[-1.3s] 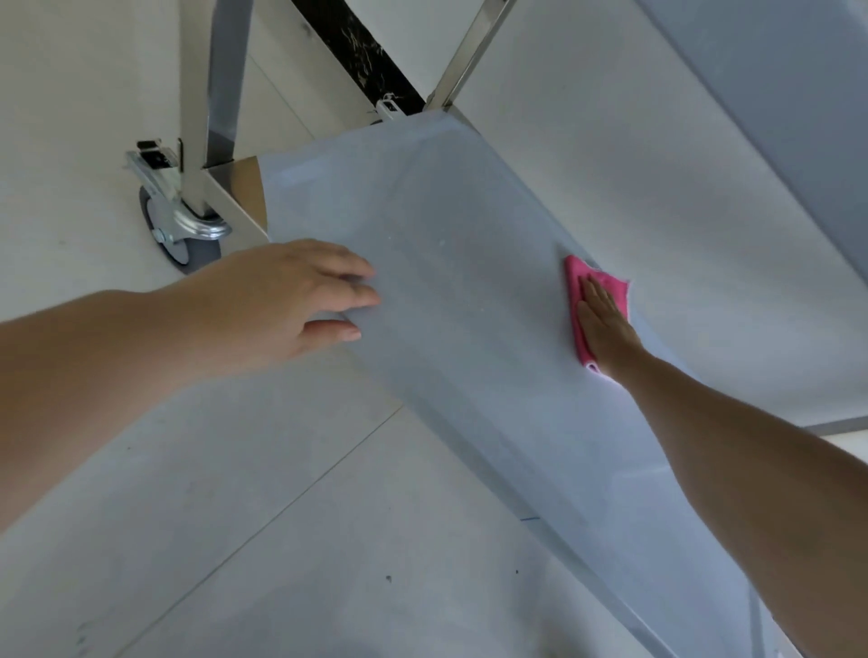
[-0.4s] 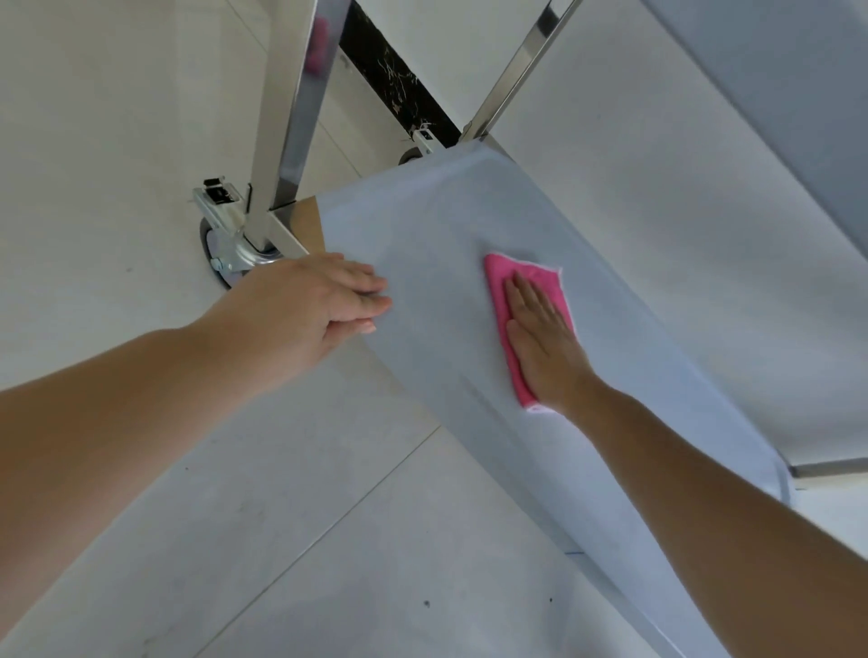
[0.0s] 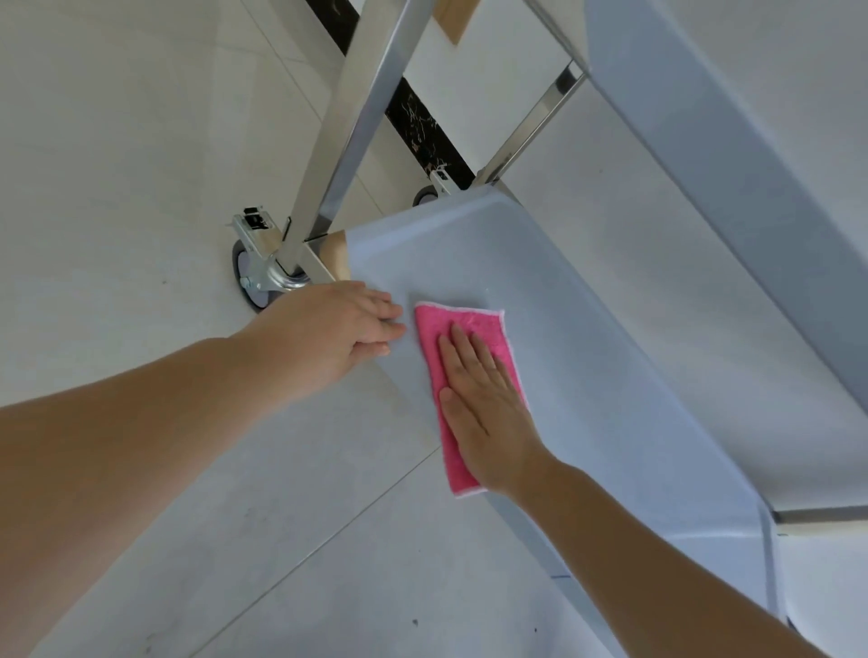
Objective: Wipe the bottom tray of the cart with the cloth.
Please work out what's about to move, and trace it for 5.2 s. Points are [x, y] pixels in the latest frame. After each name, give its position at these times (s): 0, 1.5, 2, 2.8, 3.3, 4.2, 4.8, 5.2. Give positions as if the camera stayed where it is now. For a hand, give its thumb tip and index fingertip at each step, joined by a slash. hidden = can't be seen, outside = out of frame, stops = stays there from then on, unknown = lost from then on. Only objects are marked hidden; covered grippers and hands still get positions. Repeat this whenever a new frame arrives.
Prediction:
pink cloth with white trim: [469, 393] [510, 222] [446, 247] [361, 300] [349, 281] [449, 393] [554, 527] [625, 620]
left hand: [391, 336]/[412, 314] [369, 347]/[380, 322] [381, 322]/[398, 294] [186, 369]/[245, 366] [248, 401]/[264, 404] [304, 480]/[332, 478] [427, 607]/[430, 599] outside
right hand: [444, 387]/[443, 332] [489, 231]/[494, 193] [420, 283]/[421, 207] [327, 328]/[310, 262] [321, 322]/[286, 260] [419, 437]/[384, 378] [527, 571]/[492, 507] outside/[566, 595]

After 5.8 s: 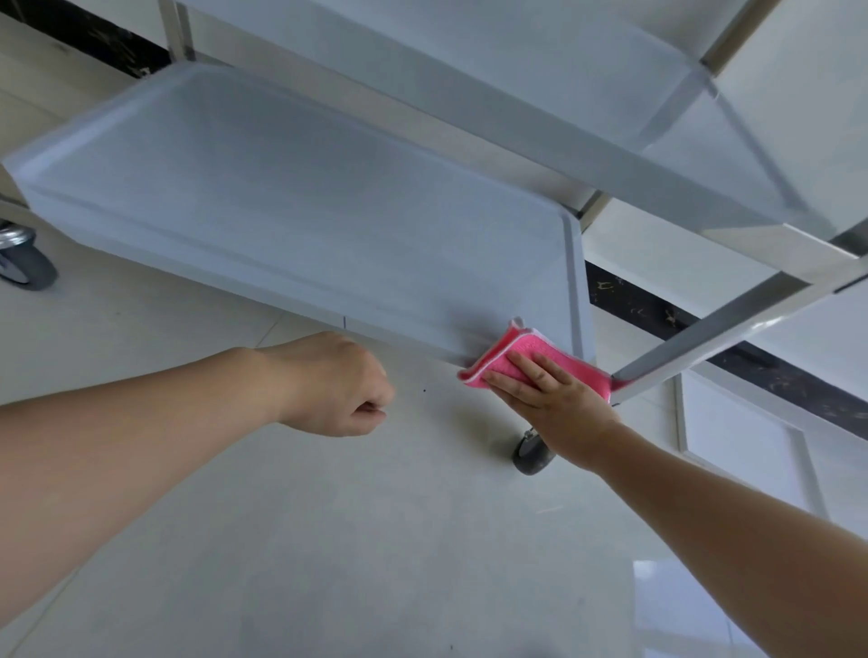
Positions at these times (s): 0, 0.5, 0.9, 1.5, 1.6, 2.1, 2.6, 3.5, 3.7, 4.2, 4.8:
pink cloth with white trim: [536, 369] [549, 376] [562, 380] [645, 412] [671, 413] [778, 338] [787, 347] [630, 408] [622, 385] [371, 287] outside
left hand: [381, 406]/[352, 398] [511, 358]/[492, 339] [535, 348]/[529, 353] [652, 341]/[658, 349] [644, 324]/[641, 333] [743, 292]/[746, 280] [826, 311]/[812, 291] [651, 392]/[617, 364] [635, 355]/[613, 347] [365, 254]/[357, 221] outside
right hand: [546, 430]/[500, 375] [556, 430]/[539, 419] [576, 436]/[556, 423] [639, 471]/[619, 432] [686, 479]/[648, 440] [821, 356]/[841, 337] [823, 378]/[803, 334] [685, 452]/[652, 448] [640, 449]/[646, 432] [419, 291]/[416, 294] outside

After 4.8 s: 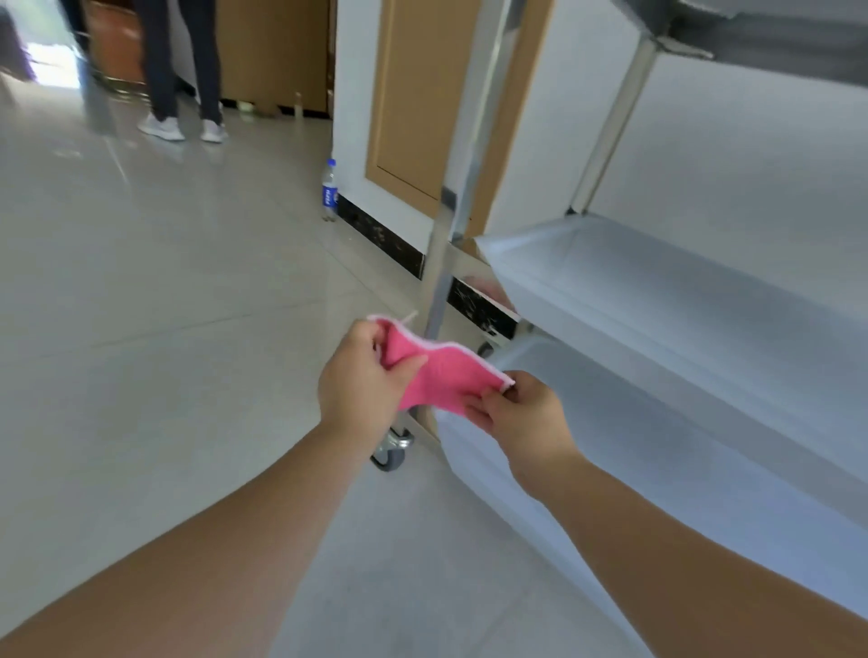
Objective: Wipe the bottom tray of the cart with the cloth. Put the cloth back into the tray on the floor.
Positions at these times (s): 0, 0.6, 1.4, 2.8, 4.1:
pink cloth with white trim: [437, 372] [454, 300] [400, 385] hidden hidden
left hand: [431, 356]/[402, 336] [453, 276]/[431, 268] [394, 365]/[373, 354] unknown
right hand: [482, 398]/[476, 392] [509, 363]/[503, 341] [472, 430]/[456, 419] unknown

